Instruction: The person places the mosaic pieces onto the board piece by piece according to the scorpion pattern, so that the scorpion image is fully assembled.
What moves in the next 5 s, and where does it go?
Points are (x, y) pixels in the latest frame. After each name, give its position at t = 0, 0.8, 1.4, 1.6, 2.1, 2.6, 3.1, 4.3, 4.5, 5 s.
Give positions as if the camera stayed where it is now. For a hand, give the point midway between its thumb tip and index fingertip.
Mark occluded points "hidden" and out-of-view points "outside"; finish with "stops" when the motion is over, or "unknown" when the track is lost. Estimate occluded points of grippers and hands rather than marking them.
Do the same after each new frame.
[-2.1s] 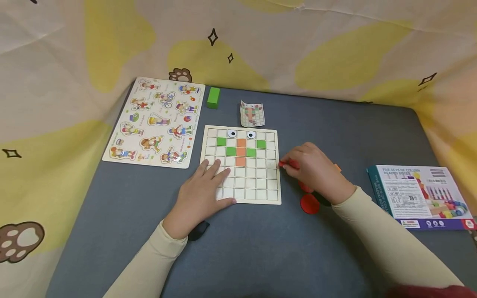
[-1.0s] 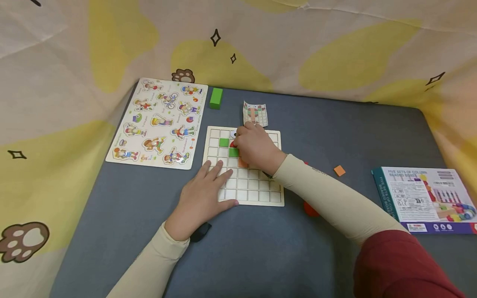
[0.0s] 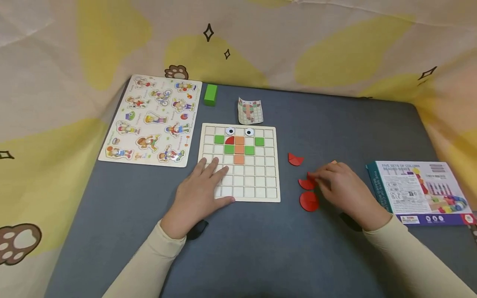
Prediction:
red quarter-circle tile: (310, 176) (311, 172) (255, 143) (249, 142) stops
red quarter-circle tile: (303, 184) (303, 184) (303, 184) (303, 184) (303, 184) (303, 184) (302, 184) (232, 158) (227, 159) (227, 160)
right hand: (310, 180) (310, 174) (255, 145) (247, 143) (247, 144) (267, 139) (302, 186) (232, 163) (227, 162) (231, 164)

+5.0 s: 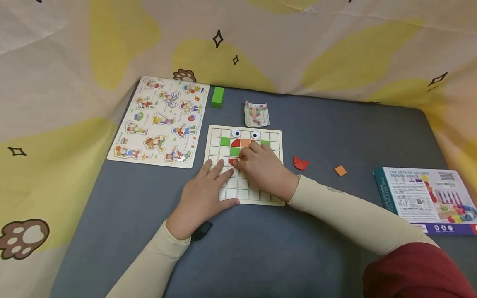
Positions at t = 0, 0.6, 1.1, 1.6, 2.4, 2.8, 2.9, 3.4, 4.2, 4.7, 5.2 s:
red quarter-circle tile: (316, 190) (316, 190) (316, 190) (318, 185) (295, 175) (254, 163) stops
right hand: (237, 166) (247, 161) (313, 178) (315, 191) (293, 180) (254, 167) (252, 166) (252, 165) (285, 154) (324, 164) (315, 196)

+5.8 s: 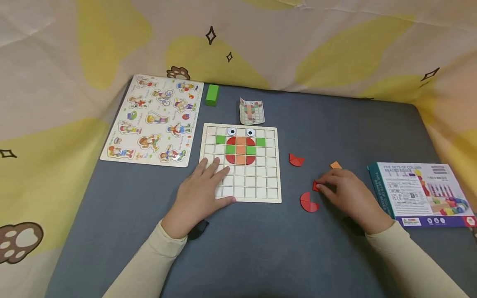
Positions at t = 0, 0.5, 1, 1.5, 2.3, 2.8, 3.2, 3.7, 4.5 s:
red quarter-circle tile: (316, 186) (315, 184) (248, 136) (219, 132) stops
red quarter-circle tile: (305, 198) (305, 198) (305, 198) (305, 198) (305, 198) (304, 199) (298, 188) (282, 150) (261, 134)
right hand: (314, 188) (312, 188) (246, 141) (217, 133) (261, 151) (303, 200) (297, 192) (282, 155) (262, 139)

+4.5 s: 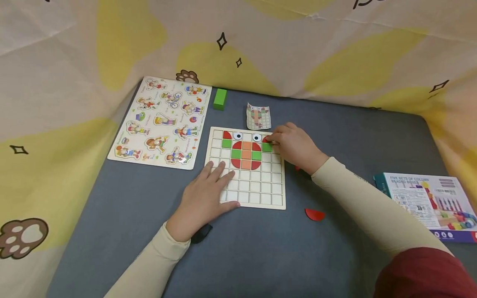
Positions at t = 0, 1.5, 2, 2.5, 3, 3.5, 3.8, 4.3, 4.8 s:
red quarter-circle tile: (310, 214) (304, 202) (248, 151) (216, 141) stops
red quarter-circle tile: (319, 216) (319, 216) (319, 216) (319, 216) (319, 216) (319, 216) (318, 215) (317, 215) (290, 159)
right hand: (267, 144) (302, 208) (246, 157) (213, 145) (219, 142) (288, 184) (312, 214) (313, 218) (288, 165)

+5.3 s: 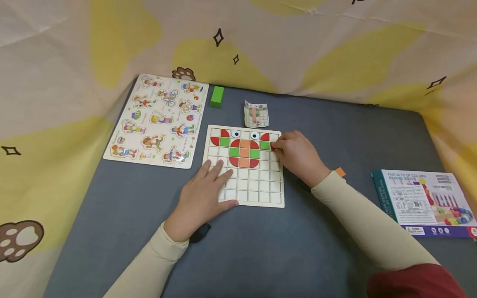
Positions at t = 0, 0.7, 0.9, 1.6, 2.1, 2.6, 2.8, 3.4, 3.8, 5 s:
red triangle tile: hidden hidden hidden (306, 166) (304, 171) (254, 185) stops
red quarter-circle tile: (299, 168) (299, 168) (299, 168) (299, 168) (299, 168) (299, 168) (299, 168) (296, 168) (300, 173) (244, 183)
right hand: (272, 150) (278, 146) (294, 143) (306, 173) (298, 177) (253, 191) (253, 191) (289, 169) (301, 180) (242, 187)

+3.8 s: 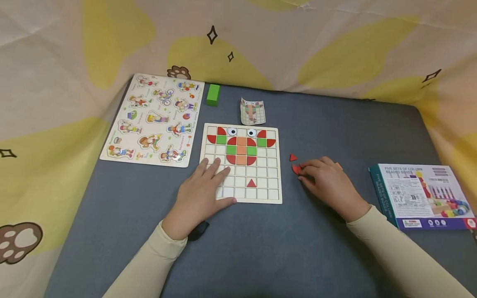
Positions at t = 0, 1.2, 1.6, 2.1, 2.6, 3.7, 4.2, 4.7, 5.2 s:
red quarter-circle tile: (297, 170) (241, 181) stops
red triangle tile: (293, 157) (293, 157) (293, 157) (293, 157) (291, 175) (260, 176) (255, 180) (250, 192) (250, 192)
right hand: (298, 176) (239, 185) (245, 181) (294, 162) (290, 177) (259, 180) (252, 186) (249, 197) (247, 191)

